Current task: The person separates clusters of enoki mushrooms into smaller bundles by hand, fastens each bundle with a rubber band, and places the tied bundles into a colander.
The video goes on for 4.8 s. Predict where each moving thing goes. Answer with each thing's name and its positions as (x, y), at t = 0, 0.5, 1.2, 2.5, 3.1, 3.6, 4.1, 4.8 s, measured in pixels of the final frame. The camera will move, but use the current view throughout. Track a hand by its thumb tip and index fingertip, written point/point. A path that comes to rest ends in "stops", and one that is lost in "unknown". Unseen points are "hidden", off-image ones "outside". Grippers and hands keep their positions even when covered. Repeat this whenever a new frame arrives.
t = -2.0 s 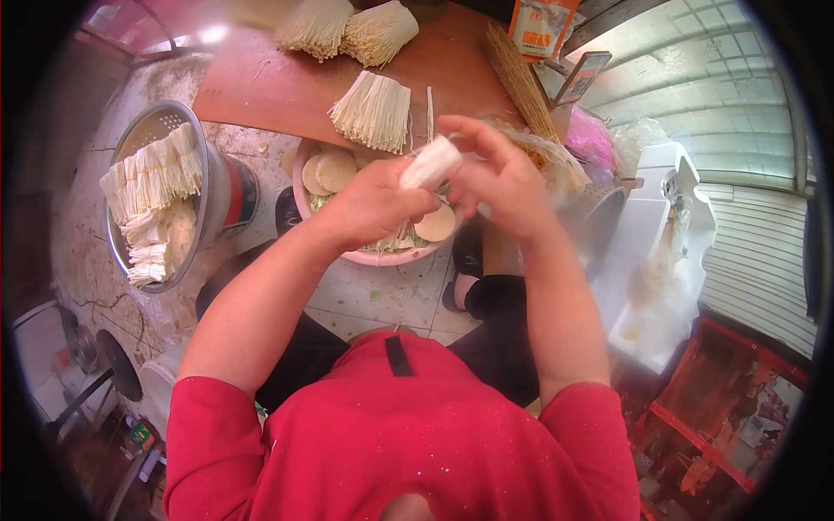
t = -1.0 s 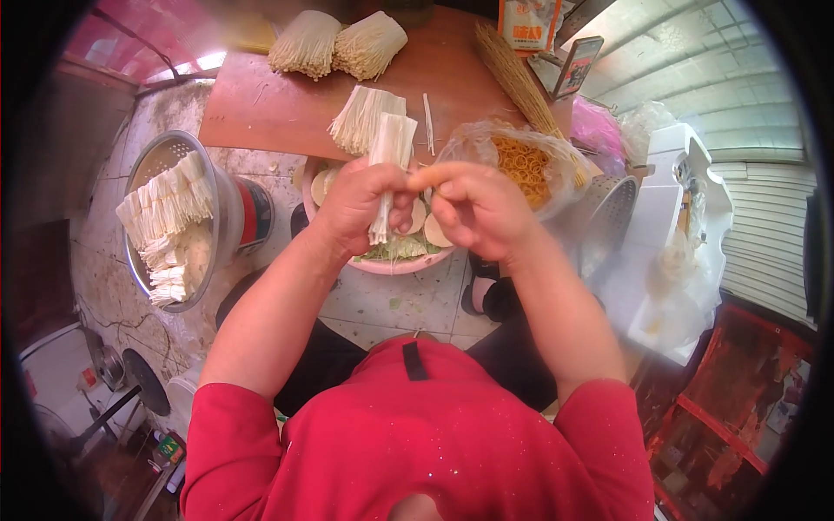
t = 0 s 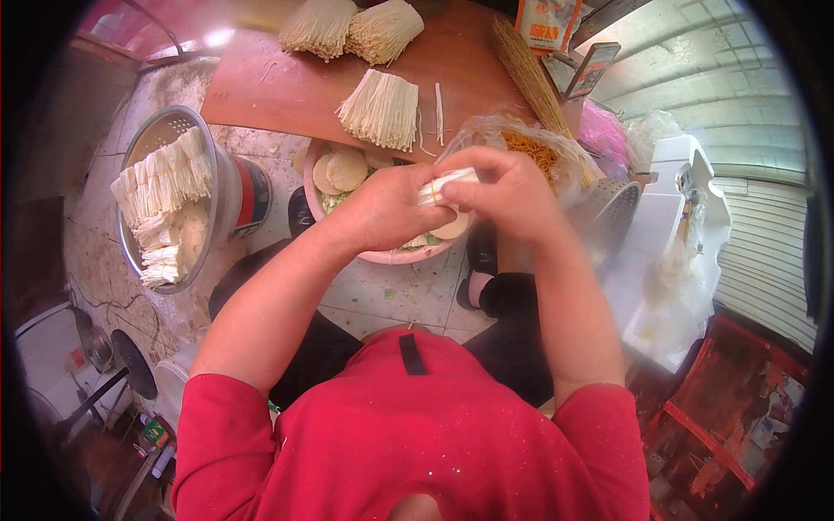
small enoki mushroom bundle: (437, 193) (386, 181) (271, 218) (126, 201) stops
enoki mushroom cluster: (380, 109) (380, 109) (380, 109) (380, 109) (380, 109) (372, 100) (376, 98) (366, 96)
yellow rubber band: (434, 194) (386, 176) (268, 211) hidden hidden hidden hidden hidden
left hand: (450, 215)/(444, 187) (413, 208)/(414, 173) (282, 226)/(285, 196) (130, 204)/(120, 200) (284, 132)/(284, 96) (372, 102)/(342, 66) (372, 111)/(349, 66) (367, 108)/(343, 68)
right hand: (447, 196)/(439, 180) (438, 185)/(436, 176) (356, 269)/(358, 262) (384, 239)/(382, 231) (413, 126)/(416, 120) (385, 116)/(397, 111) (384, 119)/(399, 113) (374, 115)/(392, 109)

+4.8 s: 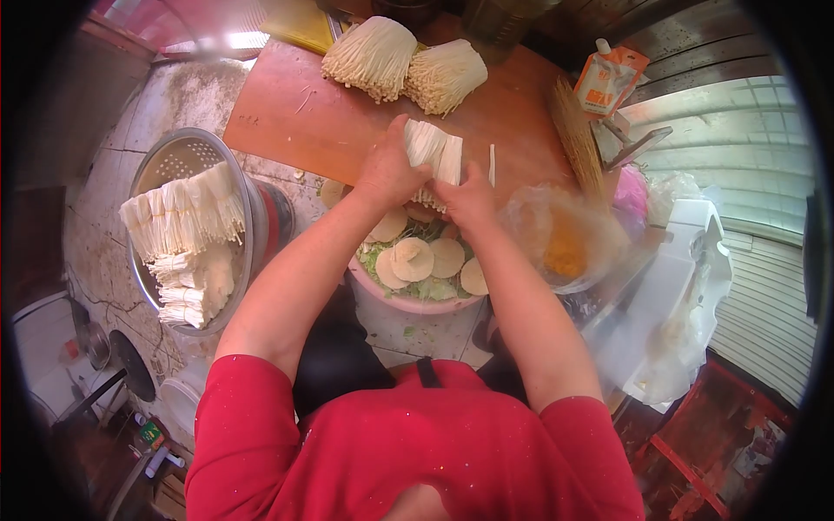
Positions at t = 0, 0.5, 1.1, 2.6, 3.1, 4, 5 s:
small enoki mushroom bundle: (450, 167) (461, 173) (507, 171) (460, 269) (505, 305) (505, 312) (508, 293)
enoki mushroom cluster: (425, 156) (433, 155) (428, 152) (444, 192) stops
left hand: (423, 168)/(399, 116) (436, 178)/(409, 116) (428, 175)/(402, 114) (485, 263)/(473, 236) (521, 310)/(519, 288) (525, 318)/(521, 310) (520, 297)/(516, 281)
right hand: (430, 178)/(447, 170) (452, 179)/(456, 164) (510, 180)/(512, 161) (498, 333)/(501, 291) (524, 319)/(536, 296) (532, 315)/(534, 290) (532, 308)/(519, 264)

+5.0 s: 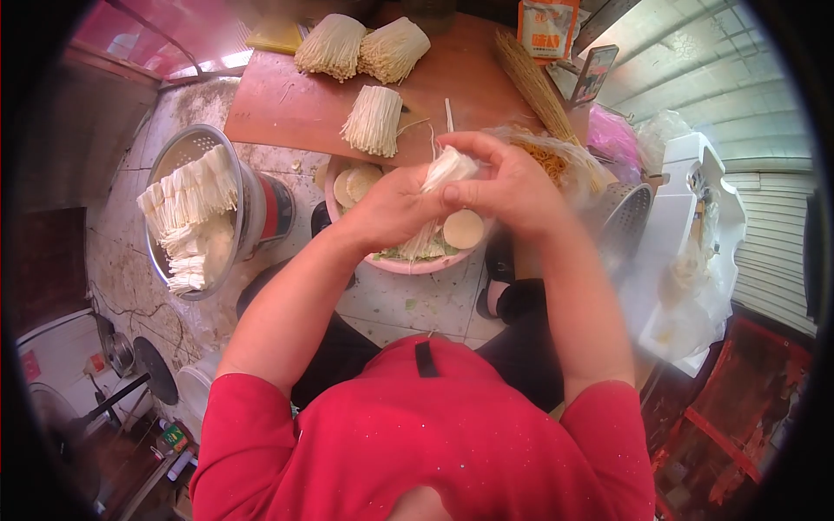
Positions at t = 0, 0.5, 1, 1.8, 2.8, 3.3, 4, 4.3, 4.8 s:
small enoki mushroom bundle: (437, 189) (452, 190) (427, 185) (426, 169) (428, 171) (427, 171) (420, 159) (415, 171) (434, 242)
yellow rubber band: hidden hidden hidden hidden hidden (514, 155) (455, 163) (455, 165) (441, 225)
left hand: (455, 196)/(456, 189) (471, 215)/(466, 178) (447, 176)/(448, 177) (455, 154)/(447, 156) (456, 163)/(450, 159) (457, 166)/(449, 159) (446, 169)/(441, 151) (439, 169)/(437, 155) (452, 266)/(459, 249)
right hand: (446, 184)/(438, 157) (448, 187)/(450, 176) (517, 120)/(504, 118) (531, 167)/(530, 164) (528, 170)/(526, 167) (515, 160)/(520, 161) (483, 160)/(471, 163) (471, 178)/(448, 173) (460, 243)/(443, 215)

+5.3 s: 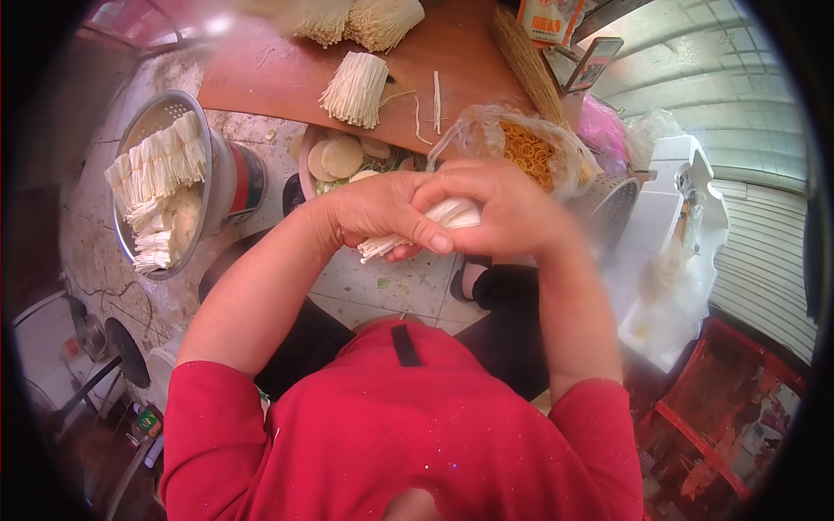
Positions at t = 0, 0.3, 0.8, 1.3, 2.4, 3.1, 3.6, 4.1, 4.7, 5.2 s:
small enoki mushroom bundle: (427, 225) (428, 176) (426, 176) (428, 169) (129, 171) (127, 179) stops
enoki mushroom cluster: (354, 90) (354, 90) (354, 90) (354, 90) (354, 90) (354, 90) (364, 85) stops
small enoki mushroom bundle: hidden hidden hidden hidden hidden hidden hidden hidden (386, 84) (421, 65)
yellow rubber band: (437, 216) (420, 177) (421, 176) hidden hidden hidden hidden hidden hidden hidden
left hand: (450, 252)/(466, 222) (451, 213)/(450, 181) (451, 192)/(459, 183) (429, 197)/(428, 176) (134, 179)/(122, 175) (312, 88)/(306, 70) (347, 72)/(354, 80) (360, 99)/(365, 101) (369, 96)/(360, 97) (360, 98)/(351, 97)
right hand: (440, 246)/(427, 214) (457, 189)/(446, 140) (447, 171)/(437, 143) (429, 171)/(429, 146) (377, 198)/(374, 168) (383, 110)/(390, 106) (353, 103)/(377, 117) (372, 105)/(394, 111) (379, 90)/(375, 92) (414, 75)/(409, 72)

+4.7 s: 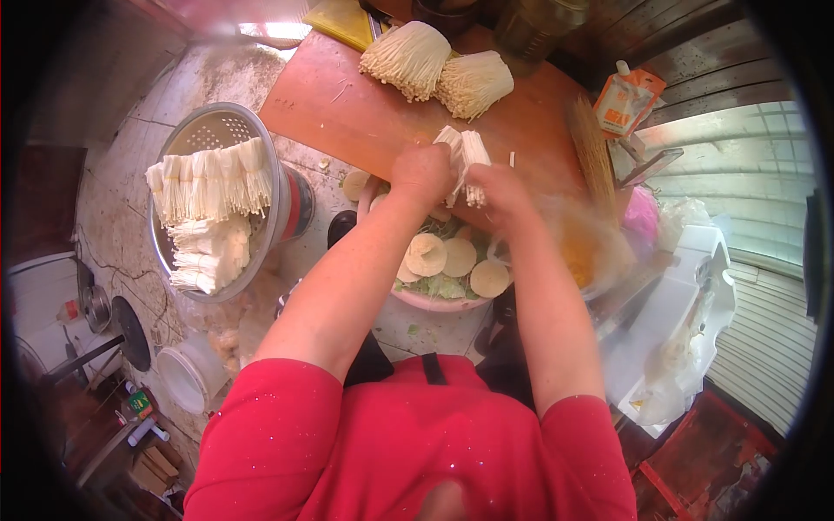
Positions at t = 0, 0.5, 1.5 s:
small enoki mushroom bundle: (474, 167) (516, 162) (557, 194)
left hand: (451, 169)/(440, 167) (444, 172)/(434, 167) (476, 189)/(478, 163)
right hand: (467, 173)/(460, 171) (509, 172)/(503, 166) (539, 209)/(534, 194)

